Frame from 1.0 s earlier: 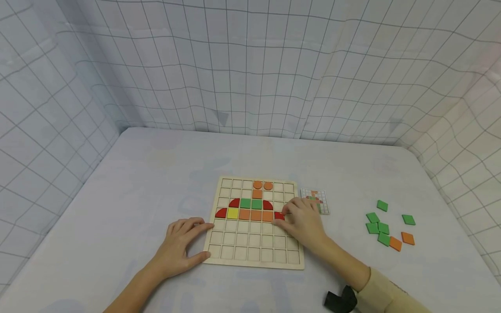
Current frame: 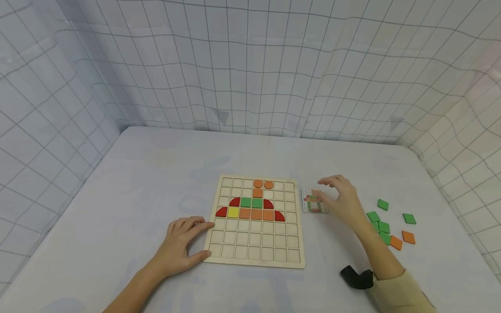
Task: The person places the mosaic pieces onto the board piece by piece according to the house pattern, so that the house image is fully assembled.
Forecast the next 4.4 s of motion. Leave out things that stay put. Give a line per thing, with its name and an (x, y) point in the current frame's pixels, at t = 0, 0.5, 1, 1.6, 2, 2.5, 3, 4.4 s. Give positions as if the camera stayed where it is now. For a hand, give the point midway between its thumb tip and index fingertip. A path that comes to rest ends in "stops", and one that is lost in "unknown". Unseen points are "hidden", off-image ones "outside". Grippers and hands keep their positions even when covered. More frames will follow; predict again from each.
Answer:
green square tile: (383, 204) (383, 204) (383, 204) (383, 204) (383, 202) (358, 183) (308, 186) (232, 223)
right hand: (310, 189) (362, 188) (378, 204) (378, 206) (379, 203) (352, 185) (302, 189) (226, 224)

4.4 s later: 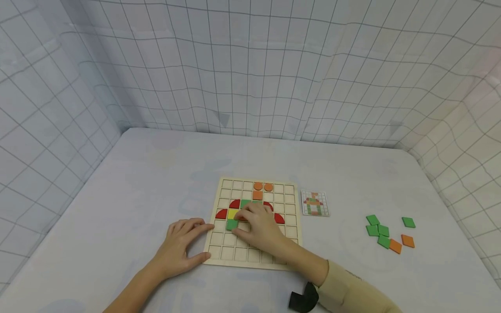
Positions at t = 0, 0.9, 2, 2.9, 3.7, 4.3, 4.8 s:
green square tile: (408, 223) (408, 223) (408, 223) (408, 223) (409, 222) (389, 203) (333, 203)
right hand: (226, 226) (225, 227) (326, 193) (392, 214) (402, 223) (382, 205) (327, 205)

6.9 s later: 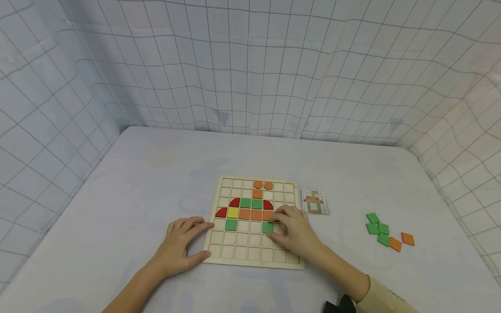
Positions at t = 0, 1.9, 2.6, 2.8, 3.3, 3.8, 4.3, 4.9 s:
green square tile: (373, 218) (373, 218) (371, 213) (369, 210) (342, 199) (294, 207) (253, 218) (231, 234)
right hand: (260, 229) (366, 217) (363, 215) (361, 211) (335, 201) (287, 208) (245, 220) (224, 235)

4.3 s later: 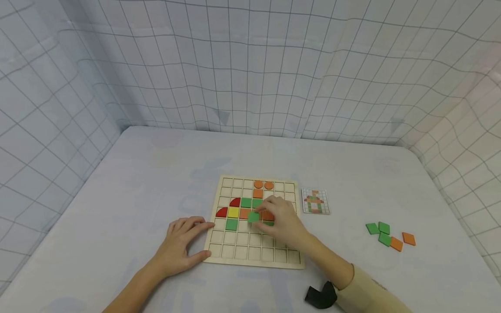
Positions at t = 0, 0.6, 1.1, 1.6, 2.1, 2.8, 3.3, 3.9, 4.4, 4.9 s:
green square tile: (254, 217) (232, 234) stops
green square tile: (373, 229) (373, 229) (373, 229) (373, 229) (373, 229) (373, 229) (373, 229) (372, 229) (372, 226) (364, 216)
right hand: (246, 220) (224, 234) (222, 239) (222, 239) (249, 211) (329, 198) (359, 214) (364, 230) (364, 229) (356, 219)

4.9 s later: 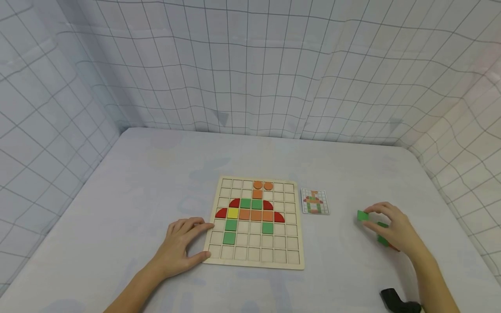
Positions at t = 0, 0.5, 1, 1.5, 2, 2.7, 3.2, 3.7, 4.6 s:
green square tile: (363, 217) (321, 210) (284, 224) (268, 239) stops
right hand: (355, 219) (313, 213) (276, 226) (261, 240) (260, 243) (273, 231) (334, 206) (372, 217) (373, 229)

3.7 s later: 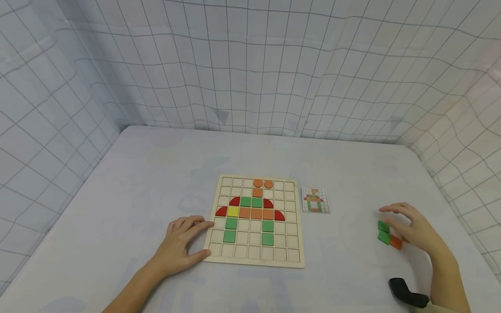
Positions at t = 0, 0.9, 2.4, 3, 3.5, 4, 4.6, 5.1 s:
green square tile: (384, 226) (380, 227) (294, 210) (250, 227) (231, 245) (228, 250) stops
right hand: (373, 216) (373, 227) (289, 212) (244, 230) (227, 245) (223, 251) (223, 252) (253, 213)

